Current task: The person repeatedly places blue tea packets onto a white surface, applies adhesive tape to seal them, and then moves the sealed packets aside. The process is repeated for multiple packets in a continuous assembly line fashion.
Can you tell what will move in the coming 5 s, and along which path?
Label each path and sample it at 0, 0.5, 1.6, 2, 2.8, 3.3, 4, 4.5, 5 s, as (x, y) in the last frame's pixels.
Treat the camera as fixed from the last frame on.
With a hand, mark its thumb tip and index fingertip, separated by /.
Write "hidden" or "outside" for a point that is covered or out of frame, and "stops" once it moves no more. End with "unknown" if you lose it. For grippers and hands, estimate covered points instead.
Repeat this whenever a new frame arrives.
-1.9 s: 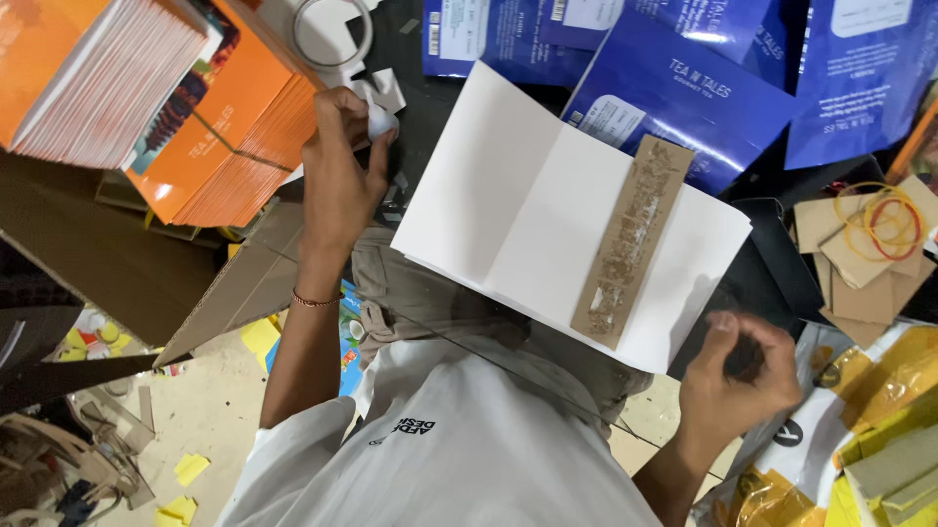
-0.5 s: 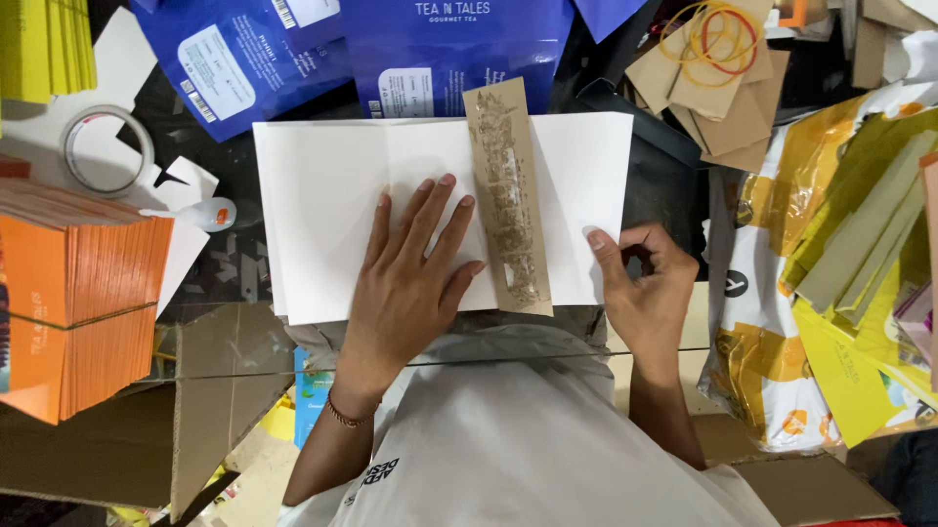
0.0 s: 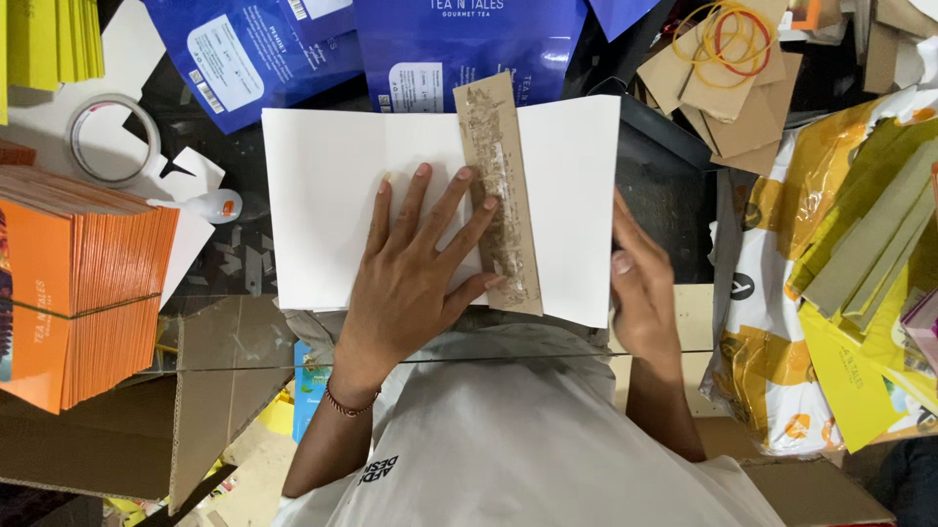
small white glue bottle: (214, 206) (214, 206) (214, 206) (214, 206) (214, 206) (165, 216) (408, 294) (416, 286) (414, 277)
brown cardboard strip: (498, 193) (490, 187) (484, 189) (480, 193) (475, 204) stops
blue tea packet sheet, white inside: (443, 209) (416, 211) (413, 210) (412, 210) (420, 203) (415, 204) stops
left hand: (502, 273)/(495, 200) (503, 270)/(500, 206) (492, 327)/(472, 206) (494, 317)/(470, 209) (179, 244)/(127, 247) (177, 219)/(178, 212) (431, 298)/(416, 276) (442, 292)/(427, 271) (443, 280)/(430, 266)
right hand: (618, 259)/(606, 193) (510, 244)/(510, 175) (516, 232)/(511, 168) (512, 233)/(503, 169) (501, 233)/(492, 168) (508, 259)/(513, 209) (506, 256)/(506, 227) (502, 255)/(515, 230) (502, 256)/(516, 232)

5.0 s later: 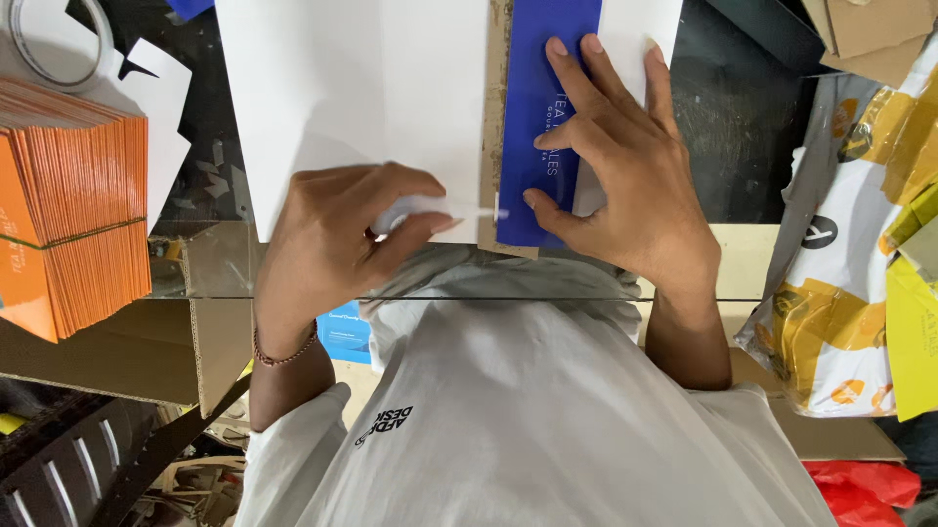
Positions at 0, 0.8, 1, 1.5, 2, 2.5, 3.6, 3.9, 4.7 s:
small white glue bottle: (418, 211) (417, 104) (421, 76) (338, 40) (158, 133) (200, 130) stops
blue tea packet sheet, white inside: (418, 110) (427, 124) (432, 124) (428, 126) (407, 125) (406, 121) (493, 129) stops
left hand: (451, 217)/(435, 200) (462, 92)/(438, 86) (467, 57)/(442, 52) (360, 24)/outside (169, 131)/(143, 106) (198, 143)/(98, 111) (500, 127)/(491, 12) (503, 124)/(520, 41) (509, 112)/(514, 36)
right hand: (528, 185)/(547, 155) (526, 192)/(546, 159) (528, 194)/(548, 160) (530, 193)/(548, 160) (541, 166)/(544, 137) (540, 172)/(540, 142) (549, 182)/(546, 141) stops

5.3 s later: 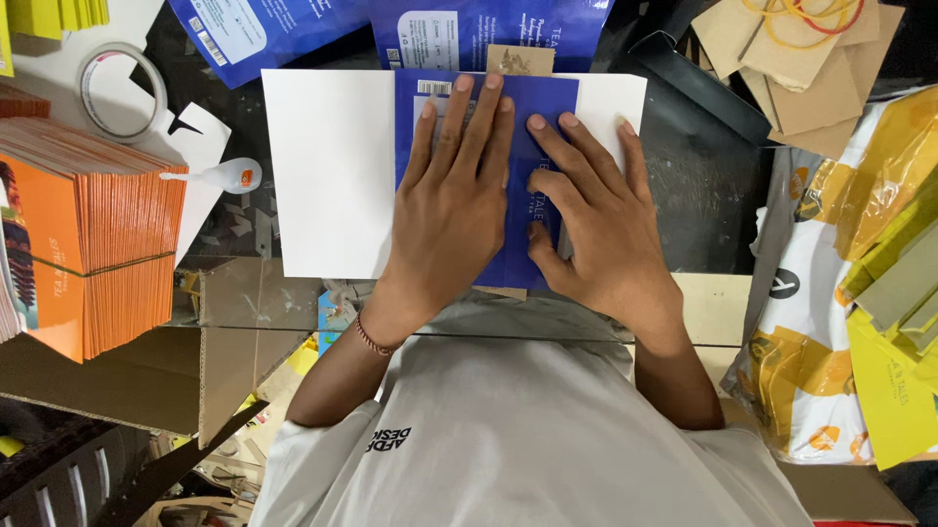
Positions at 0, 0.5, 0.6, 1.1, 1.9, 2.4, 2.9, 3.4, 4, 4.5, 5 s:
brown cardboard strip: (519, 60) (519, 60) (519, 60) (519, 60) (519, 60) (519, 60) (519, 60) (519, 60) (519, 60) (519, 60) (498, 270)
blue tea packet sheet, white inside: (487, 180) (485, 180) (485, 178) (485, 180) (487, 173) (489, 167) (491, 174) (487, 176) (481, 181) (485, 179) (494, 150)
left hand: (499, 161)/(512, 100) (494, 171)/(517, 113) (496, 194)/(514, 139) (486, 252)/(513, 211) (491, 300)/(508, 256) (507, 200)/(524, 146) (517, 134)/(531, 82) (482, 264)/(514, 217) (482, 313)/(497, 295) (462, 289)/(441, 235) (475, 277)/(460, 243)
right hand: (536, 226)/(531, 191) (538, 229)/(531, 191) (536, 225)/(531, 190) (535, 224)/(533, 192) (536, 215)/(534, 186) (546, 214)/(535, 181) (541, 222)/(536, 184) (537, 218)/(536, 190) (536, 220)/(533, 192) (529, 300)/(553, 301) (513, 279)/(514, 279)

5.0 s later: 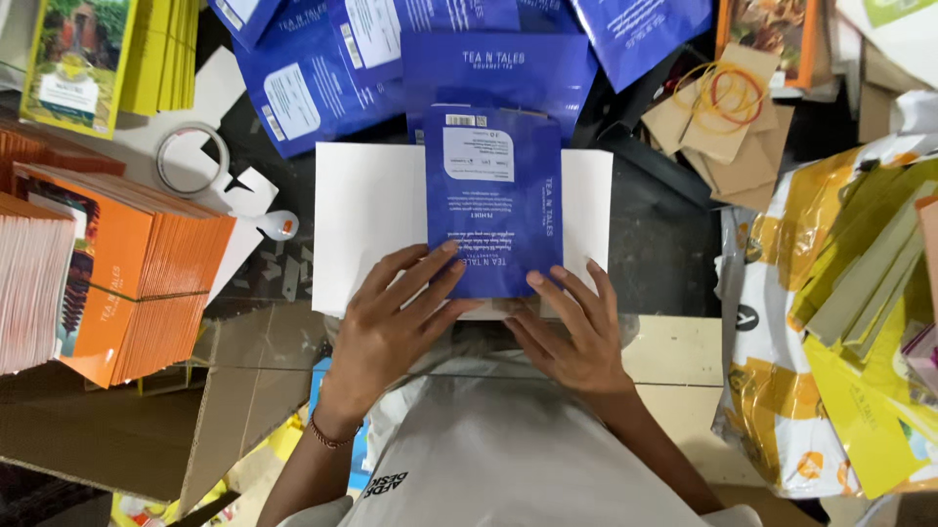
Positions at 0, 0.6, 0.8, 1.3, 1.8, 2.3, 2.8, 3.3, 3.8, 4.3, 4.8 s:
brown cardboard strip: (494, 309) (579, 284) (523, 251) (501, 237) (490, 230) (480, 215) (481, 225) (494, 234) (493, 234) (492, 236) (478, 226)
blue tea packet sheet, white inside: (492, 202) (516, 151) (444, 10) hidden hidden hidden hidden hidden hidden hidden hidden
blue tea packet sheet, white inside: (396, 222) (396, 222) (396, 222) (396, 222) (396, 222) (396, 222) (396, 222) (467, 215) (461, 219) (425, 221) (432, 222)
left hand: (477, 299)/(466, 268) (496, 282)/(473, 266) (431, 160)/(398, 148) unknown
right hand: (508, 313)/(509, 310) (562, 299)/(555, 308) (570, 339)/(564, 354) (542, 303)/(542, 315) (560, 296)/(551, 296) (586, 242)/(621, 195) (576, 248)/(617, 197) (567, 255)/(622, 197) (612, 242)/(603, 231) (525, 254)/(517, 194) (519, 246)/(512, 192)

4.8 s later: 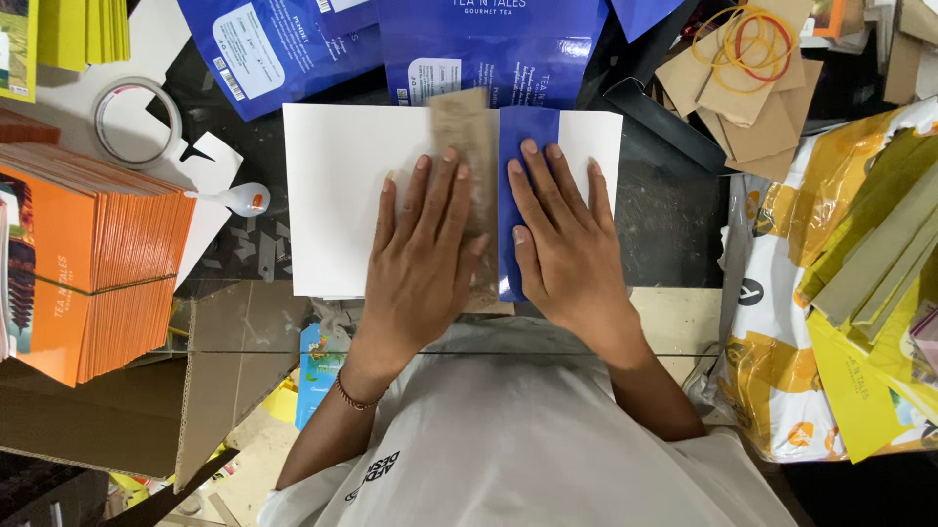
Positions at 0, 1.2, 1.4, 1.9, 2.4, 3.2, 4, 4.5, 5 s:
small white glue bottle: (243, 199) (243, 199) (243, 199) (243, 199) (236, 199) (346, 270) (417, 273) (418, 258) (417, 210)
left hand: (483, 235)/(471, 172) (464, 213)/(487, 163) (463, 216)/(488, 163) (471, 219)/(465, 159) (228, 222)/(177, 203) (366, 262)/(361, 246) (449, 268)/(441, 256) (450, 253)/(442, 248) (454, 202)/(446, 196)
right hand: (519, 226)/(512, 165) (518, 229)/(508, 163) (518, 231)/(508, 164) (512, 228)/(506, 163) (504, 226)/(504, 194) (513, 246)/(520, 214) stops

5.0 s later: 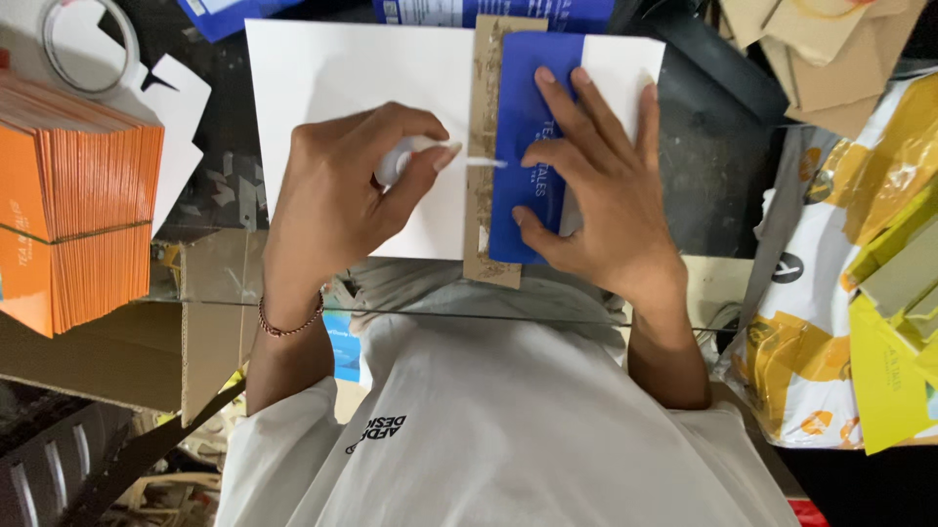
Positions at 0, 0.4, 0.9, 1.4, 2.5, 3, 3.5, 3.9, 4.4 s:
small white glue bottle: (410, 155) (417, 88) (377, 49) (173, 112) (224, 147) stops
blue tea packet sheet, white inside: (418, 139) (424, 147) (421, 148) (407, 147) (404, 138) (412, 138) (395, 136) stops
left hand: (449, 149)/(441, 141) (454, 69)/(439, 70) (397, 34)/outside (180, 137)/(134, 111) (158, 199)/(147, 188) (298, 206)/(243, 185) (263, 203)/(258, 259) (249, 191)/(241, 192) (267, 199)/(232, 150)

